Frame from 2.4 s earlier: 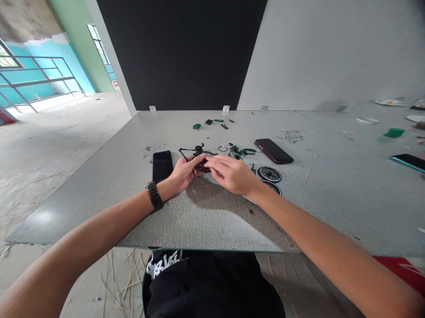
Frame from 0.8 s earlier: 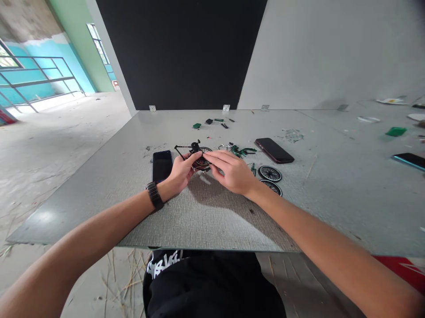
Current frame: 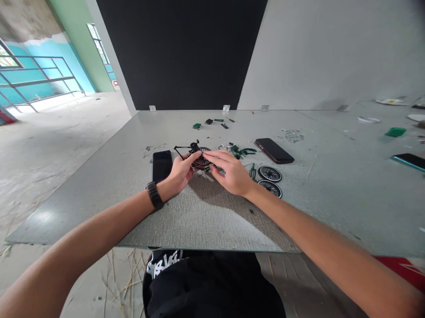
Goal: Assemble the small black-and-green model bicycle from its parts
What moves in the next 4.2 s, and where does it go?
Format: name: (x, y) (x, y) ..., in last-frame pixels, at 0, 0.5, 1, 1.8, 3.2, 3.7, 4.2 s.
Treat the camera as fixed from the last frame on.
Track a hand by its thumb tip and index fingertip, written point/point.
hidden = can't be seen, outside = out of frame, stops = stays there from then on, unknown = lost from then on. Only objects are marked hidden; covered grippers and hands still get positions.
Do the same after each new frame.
black model bicycle frame with wheel: (196, 155) (195, 156) (196, 156) (197, 154) (189, 150) stops
right hand: (213, 165)/(200, 155) (212, 168)/(199, 154) (214, 166)/(200, 154) (213, 164)/(209, 162) (200, 171)/(193, 163) (196, 175)/(190, 164) (198, 175)/(188, 163)

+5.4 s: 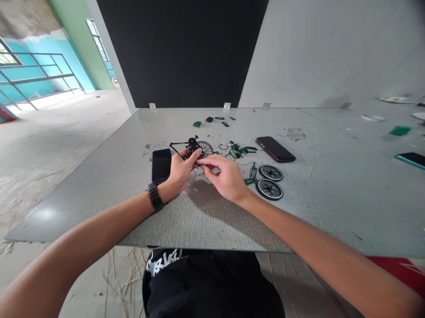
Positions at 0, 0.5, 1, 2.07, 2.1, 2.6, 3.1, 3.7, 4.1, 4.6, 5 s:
right hand: (204, 165)/(195, 163) (206, 166)/(196, 163) (205, 167)/(195, 163) (206, 167)/(196, 165) (206, 167)/(196, 165) (206, 168)/(197, 167) (226, 153)/(224, 153) (201, 169)/(197, 163) (199, 174)/(193, 163) (196, 176)/(191, 161) (195, 177)/(190, 161)

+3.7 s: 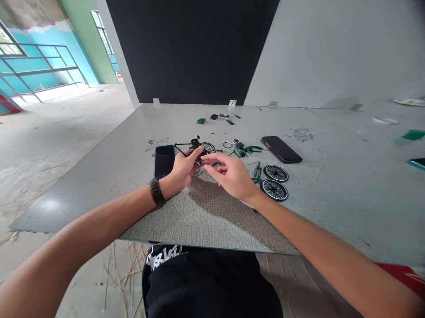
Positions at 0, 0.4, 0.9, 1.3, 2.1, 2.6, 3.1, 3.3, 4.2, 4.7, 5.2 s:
right hand: (205, 166)/(201, 160) (203, 171)/(197, 160) (200, 174)/(195, 158) (199, 174)/(193, 157) (199, 173)/(194, 158) (200, 171)/(194, 156) (202, 171)/(196, 158) (204, 170)/(197, 158) (203, 172)/(194, 162) (204, 168)/(197, 162) (205, 168)/(198, 162)

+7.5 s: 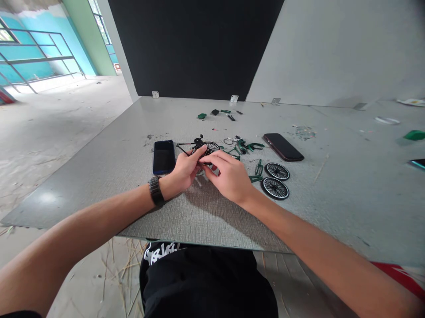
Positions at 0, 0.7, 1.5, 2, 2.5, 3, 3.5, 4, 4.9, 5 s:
right hand: (207, 166)/(199, 162) (232, 158)/(232, 159) (246, 168)/(247, 166) (263, 155)/(257, 153) (254, 158)/(257, 159) (248, 144)/(242, 140) (241, 147)/(237, 145) (246, 146)/(243, 147) (238, 136)/(235, 138) (231, 135)/(227, 137)

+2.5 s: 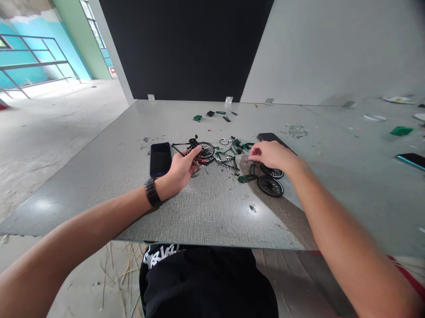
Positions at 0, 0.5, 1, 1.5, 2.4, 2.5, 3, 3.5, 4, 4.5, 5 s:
left hand: (202, 146)/(201, 151) (202, 146)/(202, 150) (203, 146)/(202, 151) (204, 145)/(202, 151) (204, 147)/(204, 151) (204, 147)/(204, 151) (204, 148)/(205, 151) (206, 149)/(207, 152) (207, 155)/(208, 153) (207, 158)/(208, 153) (208, 156)/(210, 146)
right hand: (249, 157)/(252, 158) (242, 144)/(237, 141) (236, 147)/(233, 145) (241, 146)/(238, 147) (232, 136)/(230, 139) (225, 136)/(222, 138) (211, 148)/(208, 142) (213, 150)/(206, 147) (216, 150)/(207, 147) (215, 153)/(205, 150) (216, 151)/(206, 151)

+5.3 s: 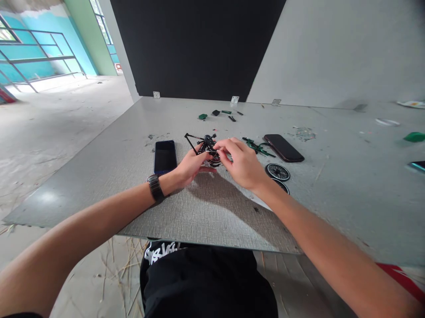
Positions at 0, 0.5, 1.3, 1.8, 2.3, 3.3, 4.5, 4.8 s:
black model bicycle frame with wheel: (206, 149) (206, 150) (207, 153) (210, 156) stops
left hand: (213, 155)/(215, 148) (214, 155)/(214, 150) (215, 157)/(218, 154) (214, 162)/(219, 158) (213, 163)/(216, 161) stops
right hand: (223, 151)/(214, 151) (222, 152)/(213, 151) (219, 151)/(218, 152) (217, 151)/(217, 152) (217, 153)/(218, 153) (217, 155)/(217, 158) stops

